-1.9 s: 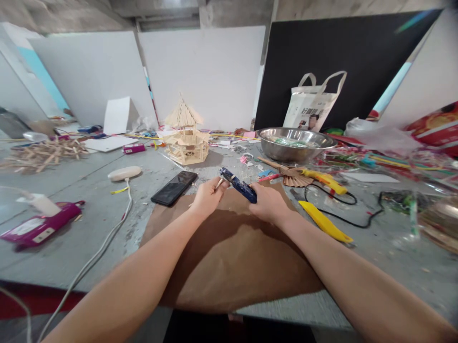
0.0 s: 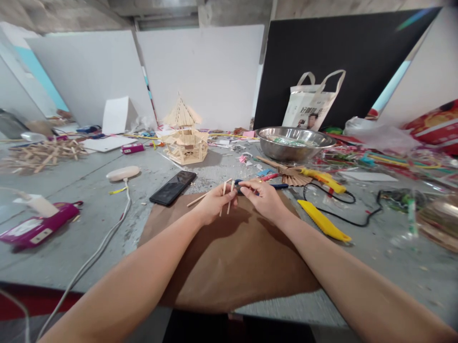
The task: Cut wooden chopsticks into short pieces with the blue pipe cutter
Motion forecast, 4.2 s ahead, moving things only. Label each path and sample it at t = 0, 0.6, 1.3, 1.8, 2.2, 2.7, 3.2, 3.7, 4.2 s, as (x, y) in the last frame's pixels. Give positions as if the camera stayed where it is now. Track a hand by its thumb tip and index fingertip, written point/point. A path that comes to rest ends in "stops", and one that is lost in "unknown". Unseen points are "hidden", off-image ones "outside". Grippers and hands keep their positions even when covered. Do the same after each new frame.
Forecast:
long wooden chopstick: (203, 195) (203, 195) (203, 195) (203, 195) (203, 195) (215, 182) (214, 189) (245, 180) (247, 178)
short chopstick piece: (223, 197) (237, 197) (236, 204) (236, 203) (239, 205) hidden hidden (234, 195) (237, 203)
short chopstick piece: (230, 196) (240, 194) (239, 199) (239, 198) (241, 201) hidden hidden hidden hidden
right hand: (244, 188)/(239, 184) (240, 195)/(237, 197) (238, 199)/(234, 200) (236, 201)/(233, 203) (242, 192)/(239, 201) (242, 196)/(239, 200) (239, 203)/(237, 207) (242, 190)/(236, 190) (241, 192)/(239, 199)

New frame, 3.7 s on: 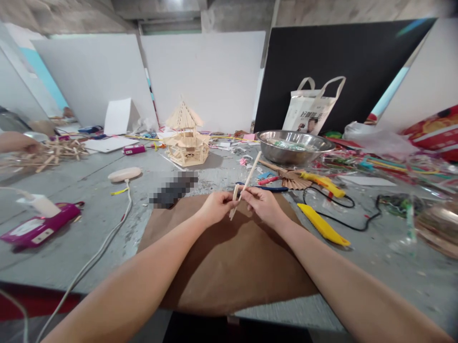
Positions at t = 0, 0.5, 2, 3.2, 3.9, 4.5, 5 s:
blue pipe cutter: (259, 189) (259, 189) (259, 189) (253, 191) (262, 165) (263, 170) (250, 179)
long wooden chopstick: (246, 184) (247, 182) (246, 184) (231, 168) (230, 174) (242, 178) (224, 169)
short chopstick piece: (234, 197) (237, 205) (237, 208) (226, 188) (226, 198) (233, 203) hidden
left hand: (237, 202)/(235, 207) (240, 210)/(241, 210) (243, 211)/(244, 214) (229, 194)/(227, 199) (235, 199)/(233, 200) (240, 205)/(239, 209) (216, 184)/(214, 192)
right hand: (242, 193)/(236, 192) (241, 195)/(239, 202) (237, 203)/(238, 205) (265, 198)/(267, 193) (264, 177)/(263, 180) (258, 194)/(252, 194) (257, 196)/(258, 174)

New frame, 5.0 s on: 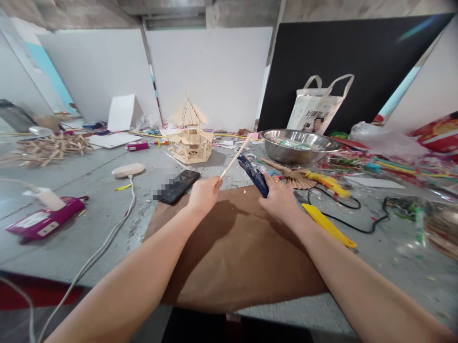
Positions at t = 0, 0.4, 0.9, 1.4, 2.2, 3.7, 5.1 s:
blue pipe cutter: (255, 177) (244, 185) (243, 185) (243, 185) (244, 185) (242, 188) (244, 190)
long wooden chopstick: (230, 167) (240, 166) (242, 166) (242, 167) (240, 168) (239, 169) (245, 171)
left hand: (221, 182)/(219, 190) (220, 183)/(219, 182) (221, 183)/(220, 181) (221, 183)/(221, 182) (223, 186)/(221, 187) (228, 185)/(227, 185) (230, 185)/(235, 191)
right hand: (262, 195)/(264, 173) (256, 202)/(253, 180) (255, 202)/(252, 182) (256, 202)/(251, 186) (257, 203)/(255, 192) (254, 205)/(251, 196) (260, 208)/(250, 186)

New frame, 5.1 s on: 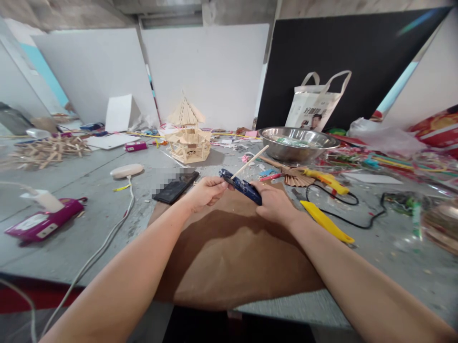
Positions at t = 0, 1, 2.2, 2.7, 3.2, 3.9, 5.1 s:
long wooden chopstick: (243, 169) (243, 168) (242, 169) (239, 169) (239, 167) (237, 181) (235, 172)
left hand: (228, 184)/(233, 189) (230, 182)/(230, 190) (230, 182)/(229, 191) (228, 182)/(227, 191) (229, 181)/(229, 188) (226, 190)/(226, 198) (226, 182)/(224, 188)
right hand: (259, 205)/(248, 185) (258, 204)/(248, 186) (258, 205)/(248, 187) (254, 205)/(247, 191) (252, 204)/(248, 191) (252, 210)/(253, 214) (251, 205)/(247, 205)

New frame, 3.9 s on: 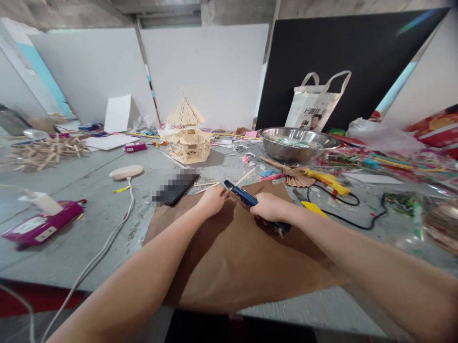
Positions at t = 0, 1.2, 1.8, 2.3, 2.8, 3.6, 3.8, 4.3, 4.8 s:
blue pipe cutter: (245, 197) (243, 190) (244, 186) (242, 186) (243, 185) (251, 188) stops
long wooden chopstick: (238, 182) (236, 173) (242, 168) (246, 169) (246, 170) (244, 195) stops
left hand: (228, 192)/(227, 199) (227, 183)/(225, 190) (231, 183)/(230, 187) (229, 185)/(229, 191) (231, 184)/(229, 193) (239, 197)/(232, 201) stops
right hand: (253, 211)/(255, 216) (252, 207)/(248, 206) (255, 202)/(249, 184) (253, 202)/(248, 184) (258, 200)/(252, 178) (247, 197)/(243, 192) (246, 199)/(245, 195) (246, 199)/(247, 198) (247, 199)/(249, 200)

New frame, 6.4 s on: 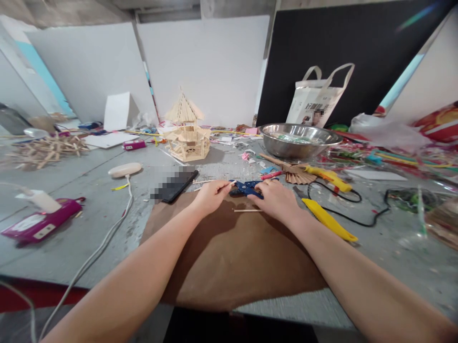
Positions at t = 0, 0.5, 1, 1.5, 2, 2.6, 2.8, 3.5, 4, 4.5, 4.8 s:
blue pipe cutter: (248, 189) (251, 174) (245, 163) (261, 163) (267, 166) (241, 184) stops
short chopstick end piece: (229, 185) (222, 180) (222, 184) (223, 186) (232, 181) (221, 183) stops
left hand: (232, 187)/(234, 189) (227, 184)/(223, 191) (233, 187)/(227, 176) (232, 187)/(228, 195) (233, 185)/(236, 183) (224, 182)/(225, 189) (224, 183)/(225, 190) stops
right hand: (250, 196)/(256, 192) (260, 183)/(263, 178) (261, 176)/(253, 173) (253, 187)/(251, 179) (255, 184)/(258, 172) (251, 199)/(249, 182) (252, 200)/(250, 183) stops

